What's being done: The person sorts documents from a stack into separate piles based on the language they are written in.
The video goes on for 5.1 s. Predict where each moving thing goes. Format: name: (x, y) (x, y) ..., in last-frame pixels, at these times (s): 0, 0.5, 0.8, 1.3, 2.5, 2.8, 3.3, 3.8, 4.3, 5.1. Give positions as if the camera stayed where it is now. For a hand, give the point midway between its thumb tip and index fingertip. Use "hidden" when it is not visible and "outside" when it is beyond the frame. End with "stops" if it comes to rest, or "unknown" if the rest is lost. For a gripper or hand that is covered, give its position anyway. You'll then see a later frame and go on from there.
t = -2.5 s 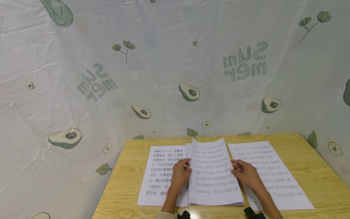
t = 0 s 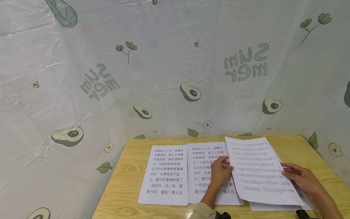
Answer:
white sheet with English text: (259, 169) (265, 170) (265, 171) stops
left hand: (235, 162) (242, 163) (242, 164) (237, 161) (191, 160) (190, 161) (190, 163) (192, 165) (193, 166) (195, 165)
right hand: (281, 166) (290, 167) (290, 169) (292, 166) (239, 165) (237, 166) (236, 167) stops

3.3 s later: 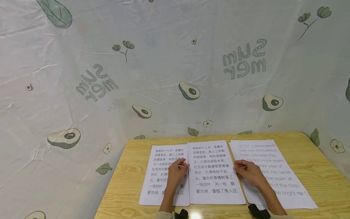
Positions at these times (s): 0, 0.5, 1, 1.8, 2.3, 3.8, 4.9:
white sheet with Chinese text: (213, 170) (213, 170) (213, 170) (213, 169) (214, 168) (211, 162) (179, 168)
left hand: (191, 162) (193, 165) (194, 165) (196, 164) (195, 164) (190, 159) (162, 165)
right hand: (237, 165) (237, 166) (236, 166) (235, 165) (236, 165) (236, 159) (203, 165)

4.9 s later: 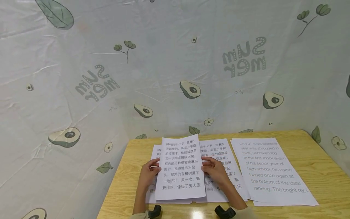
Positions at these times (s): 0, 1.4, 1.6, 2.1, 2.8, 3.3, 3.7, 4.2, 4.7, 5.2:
white sheet with Chinese text: (181, 167) (168, 168) (168, 170) (164, 170) stops
white sheet with Chinese text: (220, 161) (220, 161) (220, 161) (220, 161) (220, 161) (220, 161) (220, 161) (220, 161) (220, 161) (215, 167)
left hand: (164, 164) (150, 168) (150, 167) (148, 165) (172, 161) (189, 159) (194, 160) (193, 160) (194, 162) (195, 163)
right hand: (205, 163) (190, 167) (190, 167) (194, 166) (215, 162) (231, 161) (238, 160) (240, 162) (239, 164) (237, 165)

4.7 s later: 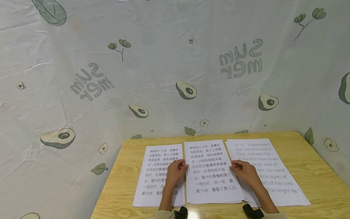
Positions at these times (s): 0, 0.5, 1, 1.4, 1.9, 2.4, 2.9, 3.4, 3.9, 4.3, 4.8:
white sheet with Chinese text: (210, 170) (210, 170) (210, 168) (210, 168) (209, 168) (209, 166) (208, 164) (209, 164) (204, 165) (192, 168) (178, 170)
left hand: (190, 163) (191, 163) (193, 161) (194, 163) (192, 163) (189, 161) (188, 160) (188, 160) (184, 160) (174, 163) (161, 165)
right hand: (234, 165) (232, 165) (231, 163) (231, 164) (231, 163) (232, 161) (233, 161) (233, 161) (229, 161) (217, 163) (202, 166)

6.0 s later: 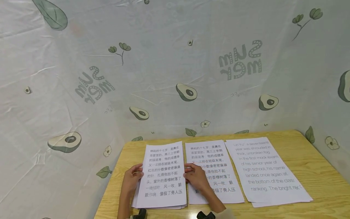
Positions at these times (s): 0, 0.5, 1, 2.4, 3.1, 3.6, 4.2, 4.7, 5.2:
left hand: (145, 169) (146, 169) (147, 166) (189, 162) (191, 164) stops
right hand: (187, 170) (186, 171) (192, 168) (236, 163) (235, 165) (234, 166) (232, 163) stops

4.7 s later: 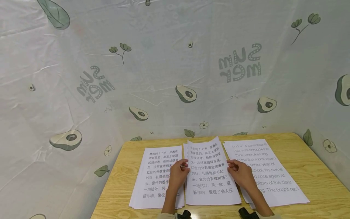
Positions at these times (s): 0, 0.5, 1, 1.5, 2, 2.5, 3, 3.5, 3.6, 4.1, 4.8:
white sheet with Chinese text: (209, 169) (209, 168) (208, 167) (208, 165) (206, 163) (200, 166) (182, 168) (169, 171) (167, 172) (160, 173) (160, 173)
left hand: (192, 165) (190, 164) (189, 163) (187, 161) (186, 160) (180, 161) (164, 163) (152, 166) (150, 167) (143, 167) (142, 168)
right hand: (231, 165) (232, 163) (232, 163) (232, 161) (232, 160) (224, 162) (207, 164) (193, 167) (191, 168) (184, 168) (183, 167)

